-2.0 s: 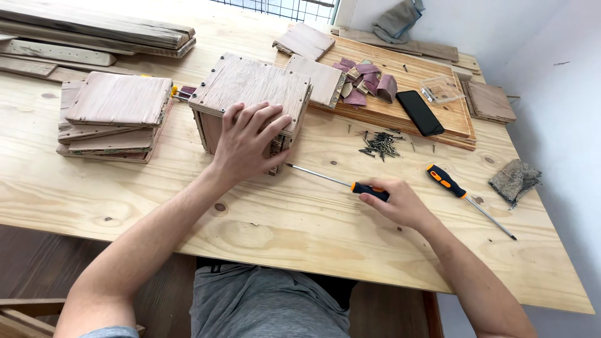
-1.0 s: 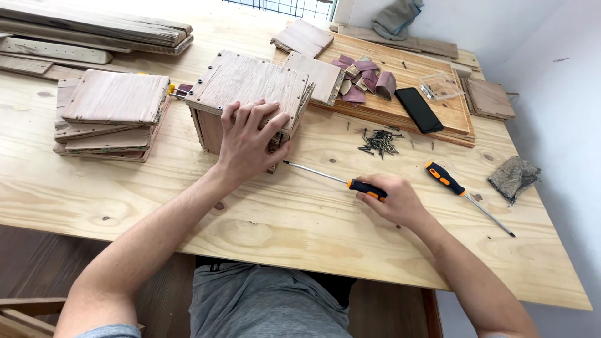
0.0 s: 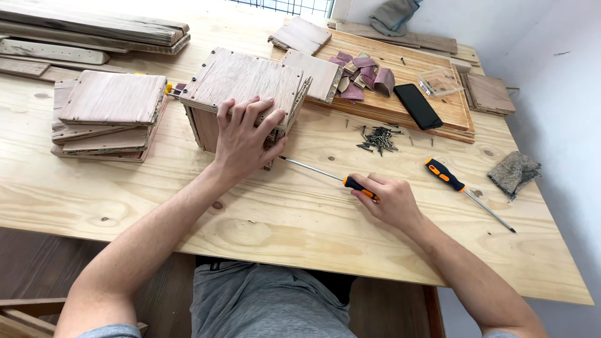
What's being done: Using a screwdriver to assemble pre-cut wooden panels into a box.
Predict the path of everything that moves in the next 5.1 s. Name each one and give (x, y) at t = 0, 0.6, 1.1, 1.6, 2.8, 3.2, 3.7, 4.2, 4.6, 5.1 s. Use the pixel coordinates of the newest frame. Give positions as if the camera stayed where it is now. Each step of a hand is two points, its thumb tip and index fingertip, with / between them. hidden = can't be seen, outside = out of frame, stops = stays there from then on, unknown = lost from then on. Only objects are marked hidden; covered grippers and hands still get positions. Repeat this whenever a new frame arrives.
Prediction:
black and orange screwdriver: (347, 181) (350, 183) (360, 175) (357, 178) (350, 183) (356, 172) (353, 175) (351, 186) stops
square plywood side panel: (295, 118) (295, 118) (295, 118) (295, 118) (286, 137) (289, 135) (292, 125) (286, 130) (292, 127) (302, 130)
left hand: (286, 136)/(284, 110) (285, 138)/(286, 111) (276, 158)/(281, 149) (287, 165)/(290, 150) (301, 130)/(297, 122) (279, 154)/(289, 131) (284, 146)/(283, 142) (292, 128)/(295, 134) (292, 132)/(292, 136) (306, 135)/(305, 133)
right hand: (354, 192)/(351, 178) (357, 192)/(353, 178) (369, 183)/(363, 175) (366, 185)/(360, 175) (361, 191)/(354, 181) (365, 180)/(360, 166) (365, 182)/(359, 170) (365, 192)/(359, 182) (361, 197)/(353, 184) (355, 200)/(351, 185)

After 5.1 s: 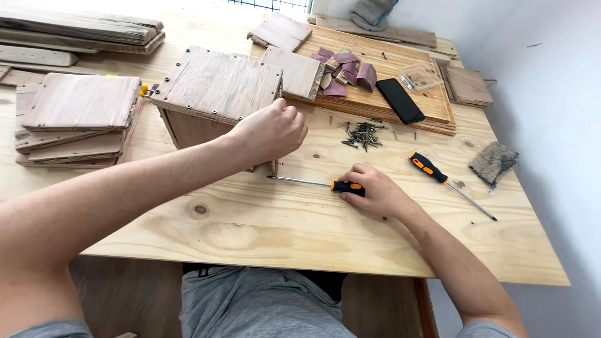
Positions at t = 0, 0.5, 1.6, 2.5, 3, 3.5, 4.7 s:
black and orange screwdriver: (332, 186) (311, 166) (311, 166) (311, 166) (311, 166) (318, 166) (332, 169)
square plywood side panel: (278, 130) (278, 128) (288, 117) (297, 112) (258, 132) (270, 138) (238, 182)
partly assembled plywood box: (218, 102) (218, 102) (215, 104) (209, 90) stops
left hand: (289, 133)/(287, 130) (284, 151)/(279, 137) (257, 134)/(249, 104) (292, 178)/(277, 116) (253, 138)/(233, 107) (261, 153)/(249, 127) (257, 150)/(262, 142)
right hand: (341, 196)/(337, 181) (298, 172)/(293, 162) (302, 127)/(309, 101) (316, 112)/(307, 102) (279, 148)/(276, 148) (345, 171)/(341, 159) (357, 170)/(353, 160)

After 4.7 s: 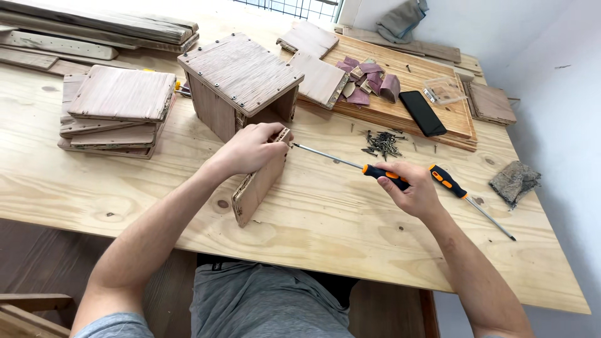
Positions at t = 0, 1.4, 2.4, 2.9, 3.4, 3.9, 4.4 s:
black and orange screwdriver: (365, 169) (361, 176) (364, 166) (365, 167) (363, 169) (364, 164) (364, 156)
right hand: (379, 176)/(375, 165) (374, 181)/(365, 188) (382, 173)/(374, 166) (375, 181)/(375, 164) (377, 180)/(375, 170) (376, 177)/(373, 160) (388, 163)/(398, 147)

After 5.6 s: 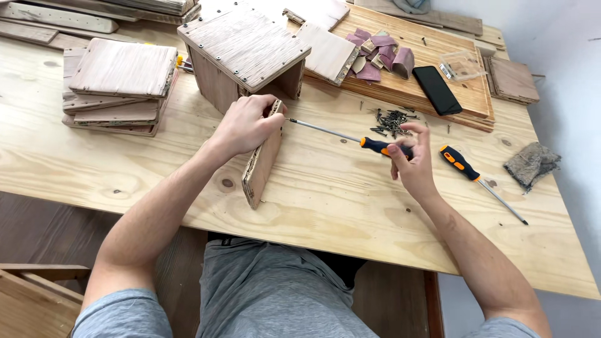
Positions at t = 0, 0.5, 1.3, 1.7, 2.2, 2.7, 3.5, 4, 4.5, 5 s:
black and orange screwdriver: (363, 142) (369, 136) (367, 138) (367, 140) (367, 140) (365, 143) (360, 154) (338, 164) stops
small dark screw: (288, 119) (288, 119) (288, 119) (288, 119) (288, 119) (288, 119) (288, 119) (288, 119) (331, 123) hidden
left hand: (281, 120)/(277, 123) (279, 119)/(280, 121) (280, 119)/(285, 117) (284, 118)/(293, 114) (280, 117)/(291, 116) (282, 118)/(289, 112) (283, 119)/(288, 118) stops
right hand: (395, 143)/(399, 131) (398, 146)/(415, 124) (400, 145)/(413, 132) (401, 147)/(410, 130) (392, 153)/(407, 132) (406, 146)/(403, 131) (380, 164)/(382, 145) (301, 152)/(304, 143) (333, 122)/(342, 123) (366, 169)/(370, 149)

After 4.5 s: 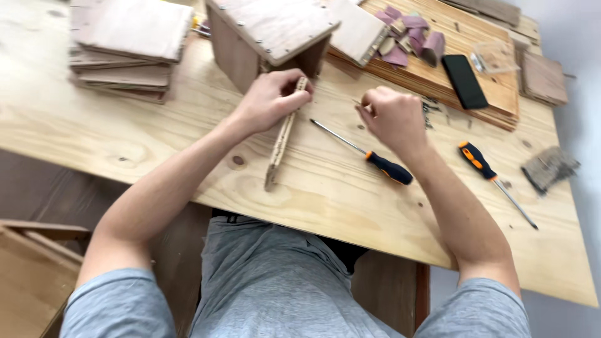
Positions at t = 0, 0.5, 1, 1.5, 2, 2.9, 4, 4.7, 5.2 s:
black and orange screwdriver: (368, 155) (368, 155) (379, 137) (383, 137) (380, 137) (378, 138) (382, 139) (383, 135) (380, 140)
left hand: (311, 96)/(313, 92) (310, 95)/(315, 95) (314, 101)/(313, 98) (311, 99)/(312, 93) (311, 95)/(294, 104) (311, 96)/(297, 105) (313, 93)/(314, 86) stops
right hand: (359, 105)/(369, 106) (387, 157)/(392, 137) (406, 145)/(403, 133) (414, 142)/(408, 135) (407, 143)/(404, 137) (415, 136)/(405, 126) (417, 133)/(411, 126) (403, 146)/(413, 127) (415, 135)/(406, 130)

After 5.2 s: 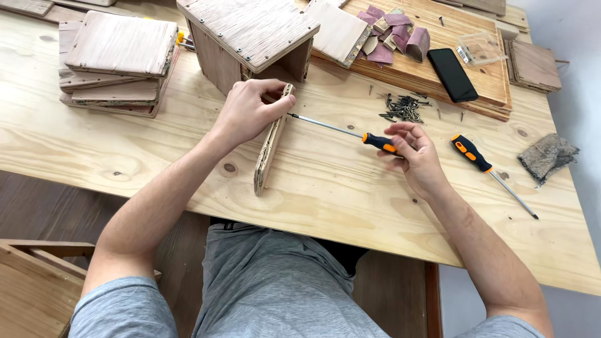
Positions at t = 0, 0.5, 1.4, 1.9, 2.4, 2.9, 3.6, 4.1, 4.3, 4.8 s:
black and orange screwdriver: (365, 138) (367, 132) (352, 160) (346, 162) (346, 162) (346, 162) (354, 149) stops
small dark screw: (290, 115) (290, 115) (290, 115) (291, 115) (348, 112) hidden hidden hidden hidden hidden
left hand: (292, 97)/(293, 90) (293, 96)/(293, 89) (289, 97)/(291, 90) (294, 96)/(292, 90) (286, 95)/(287, 94) (291, 96)/(292, 93) (289, 95)/(281, 110) (286, 95)/(283, 108) (285, 95)/(283, 109) (286, 95)/(273, 113)
right hand: (400, 131)/(392, 127) (403, 131)/(396, 121) (362, 175)/(362, 158) (295, 111)/(292, 116) (347, 119)/(351, 115) (362, 167)/(368, 147) (372, 157)/(368, 146) (373, 157)/(368, 146) (373, 156)/(368, 147) (369, 160)/(367, 140)

